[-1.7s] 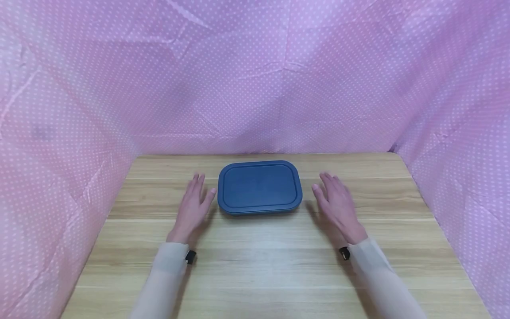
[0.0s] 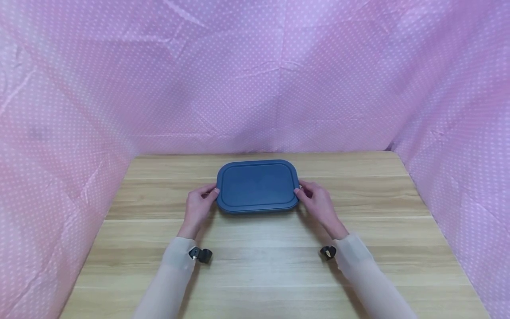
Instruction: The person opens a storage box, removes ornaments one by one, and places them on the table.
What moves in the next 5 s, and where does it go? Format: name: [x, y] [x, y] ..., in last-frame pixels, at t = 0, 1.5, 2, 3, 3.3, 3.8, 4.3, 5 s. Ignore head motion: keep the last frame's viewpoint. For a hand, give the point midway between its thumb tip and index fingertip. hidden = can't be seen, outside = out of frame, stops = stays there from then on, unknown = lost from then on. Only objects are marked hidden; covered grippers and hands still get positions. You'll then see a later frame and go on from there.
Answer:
blue plastic box lid: [258, 185] [265, 180] [276, 180] [299, 180] [306, 181] [316, 184] [327, 185] [340, 188]
left hand: [214, 188] [217, 182] [228, 184] [251, 183] [258, 186] [270, 188] [282, 188] [295, 192]
right hand: [296, 187] [307, 185] [322, 186] [346, 186] [353, 188] [363, 190] [374, 192] [389, 196]

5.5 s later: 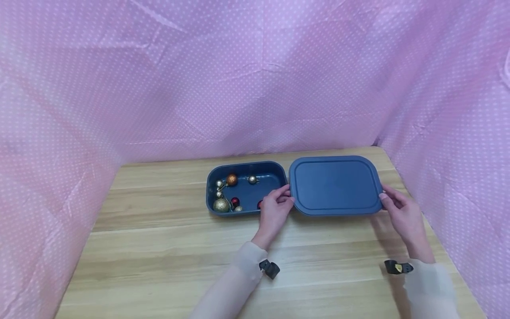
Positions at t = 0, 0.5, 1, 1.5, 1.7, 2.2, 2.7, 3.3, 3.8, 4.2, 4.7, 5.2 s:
blue plastic box lid: [335, 185] [343, 187] [349, 191] [350, 193] [348, 193] [346, 193] [344, 192] stops
left hand: [291, 192] [300, 195] [308, 203] [310, 205] [309, 205] [308, 201] [307, 200] [307, 199] [307, 200] [310, 200] [316, 200] [323, 203]
right hand: [385, 191] [391, 194] [396, 196] [397, 199] [395, 199] [389, 198] [385, 198] [383, 197] [383, 196] [382, 197] [379, 199] [364, 197]

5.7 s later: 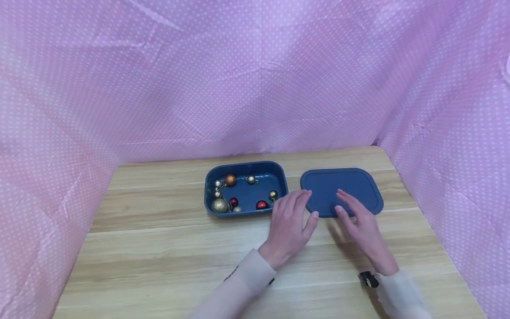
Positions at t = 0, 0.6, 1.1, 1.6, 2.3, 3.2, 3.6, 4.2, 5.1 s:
shiny gold ball ornament: [273, 194] [273, 194] [273, 194] [273, 194] [273, 194] [273, 194] [273, 192] [267, 186] [263, 208]
left hand: [313, 203] [287, 198] [270, 194] [266, 190] [272, 188] [275, 192] [274, 193] [267, 187] [263, 210]
right hand: [337, 202] [310, 203] [293, 200] [284, 193] [282, 192] unknown

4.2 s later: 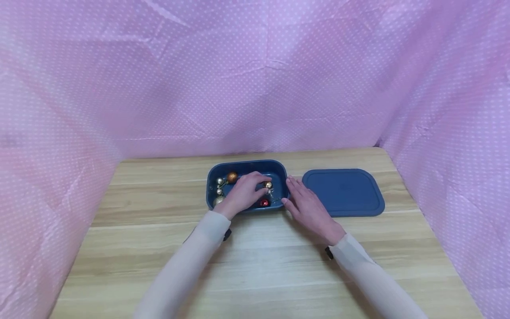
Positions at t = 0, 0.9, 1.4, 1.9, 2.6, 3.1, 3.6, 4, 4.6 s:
shiny gold ball ornament: [269, 185] [265, 207] [263, 220] [261, 230] [257, 231] stops
left hand: [269, 186] [265, 209] [263, 223] [261, 233] [258, 233] [257, 234] [251, 233] [252, 214] [261, 192]

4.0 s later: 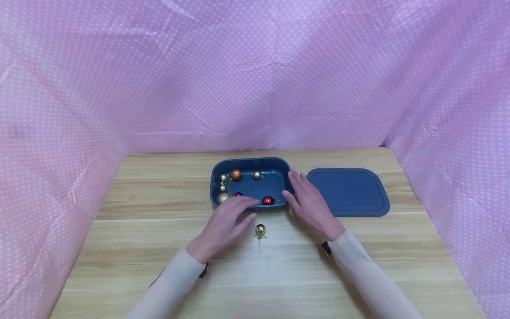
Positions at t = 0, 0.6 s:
left hand: [256, 211] [266, 189]

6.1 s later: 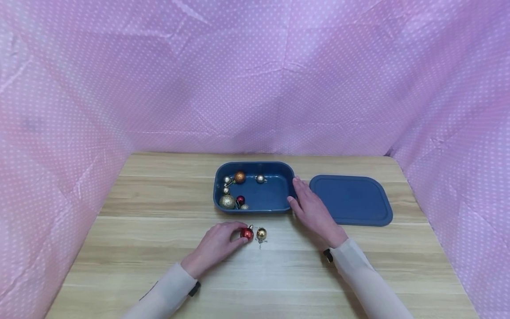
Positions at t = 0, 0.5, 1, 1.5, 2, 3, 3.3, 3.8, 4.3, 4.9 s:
small pale gold glitter ornament: [244, 207] [244, 207] [244, 207] [244, 207] [244, 207] [244, 207] [244, 207] [244, 207] [247, 205] [250, 198]
left hand: [246, 236] [244, 237] [235, 230] [226, 209] [224, 194] [223, 178] stops

